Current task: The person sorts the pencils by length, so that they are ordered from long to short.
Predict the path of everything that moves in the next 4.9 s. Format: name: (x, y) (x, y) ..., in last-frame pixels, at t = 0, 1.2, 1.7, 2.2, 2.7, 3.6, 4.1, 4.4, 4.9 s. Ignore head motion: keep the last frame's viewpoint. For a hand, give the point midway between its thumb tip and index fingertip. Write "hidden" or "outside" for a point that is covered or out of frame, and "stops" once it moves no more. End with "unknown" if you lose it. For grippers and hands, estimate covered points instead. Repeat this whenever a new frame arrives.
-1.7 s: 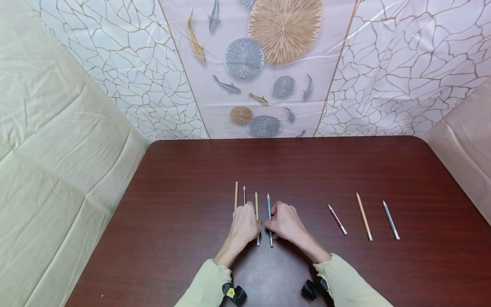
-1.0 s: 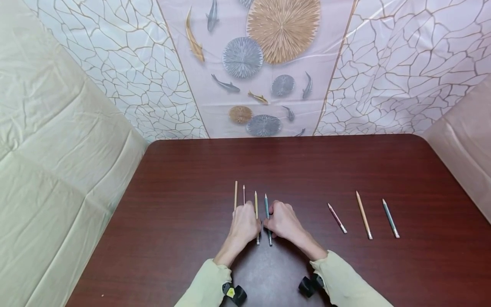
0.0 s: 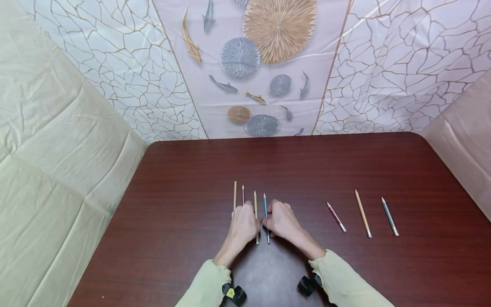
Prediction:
yellow pencil: (256, 217) (257, 217) (257, 217) (258, 217) (271, 214) stops
long teal pencil: (266, 218) (267, 219) (266, 218) (267, 219) (280, 214) stops
left hand: (260, 217) (260, 217) (261, 218) (260, 218) (262, 215) (275, 213) (290, 214) (302, 213) (319, 209)
right hand: (272, 215) (271, 215) (271, 215) (271, 215) (270, 215) (282, 219) (299, 216) (311, 215) (331, 213)

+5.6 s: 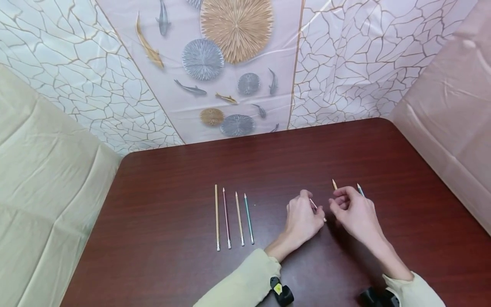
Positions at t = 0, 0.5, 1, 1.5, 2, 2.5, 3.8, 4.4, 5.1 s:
light orange pencil: (335, 185) (335, 185) (335, 185) (335, 185) (344, 202) (344, 198) (339, 186) stops
short teal pencil: (361, 189) (361, 189) (361, 189) (361, 189) (361, 189) (361, 189) (371, 196) stops
left hand: (320, 201) (330, 201) (337, 200) (342, 201) (346, 202) (348, 201) (349, 200) (348, 200) (350, 205)
right hand: (335, 197) (349, 195) (362, 195) (370, 196) (378, 196) (378, 198) (372, 199) stops

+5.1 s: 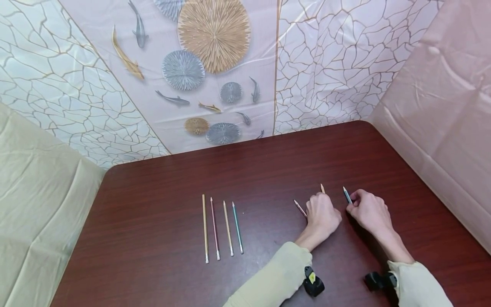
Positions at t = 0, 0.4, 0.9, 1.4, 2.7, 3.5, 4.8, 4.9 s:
light orange pencil: (323, 189) (326, 192) (329, 203) (326, 205) (290, 203) (272, 208) (251, 215) (250, 216)
short teal pencil: (348, 197) (349, 197) (349, 198) (344, 201) (309, 203) (290, 208) (273, 212) (273, 212)
left hand: (335, 207) (333, 205) (334, 207) (329, 205) (294, 202) (276, 207) (254, 214) (253, 215)
right hand: (355, 203) (355, 202) (355, 199) (347, 201) (316, 200) (297, 204) (283, 207) (282, 207)

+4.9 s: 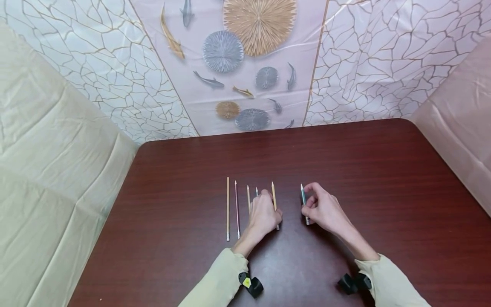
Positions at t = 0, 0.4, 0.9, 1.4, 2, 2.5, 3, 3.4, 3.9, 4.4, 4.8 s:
short teal pencil: (305, 203) (304, 203) (300, 205) (295, 209) (289, 213) (286, 213) (284, 213) stops
right hand: (309, 200) (309, 201) (306, 202) (300, 206) (295, 213) (291, 213) (290, 213) stops

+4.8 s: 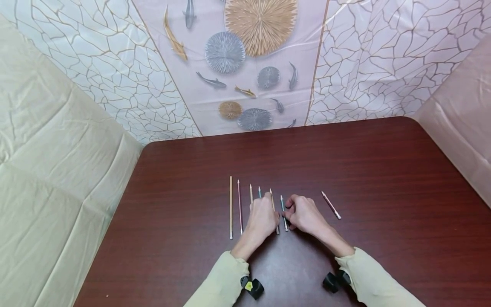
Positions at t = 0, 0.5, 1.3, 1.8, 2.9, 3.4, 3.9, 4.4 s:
short red pencil: (331, 205) (331, 205) (331, 205) (323, 199) (301, 205) (295, 207) (292, 207) (289, 207)
left hand: (278, 208) (278, 206) (270, 214) (268, 213) (264, 213) stops
right hand: (289, 210) (316, 199) (333, 201) (331, 204) (309, 208) (304, 210) (301, 211) (299, 210)

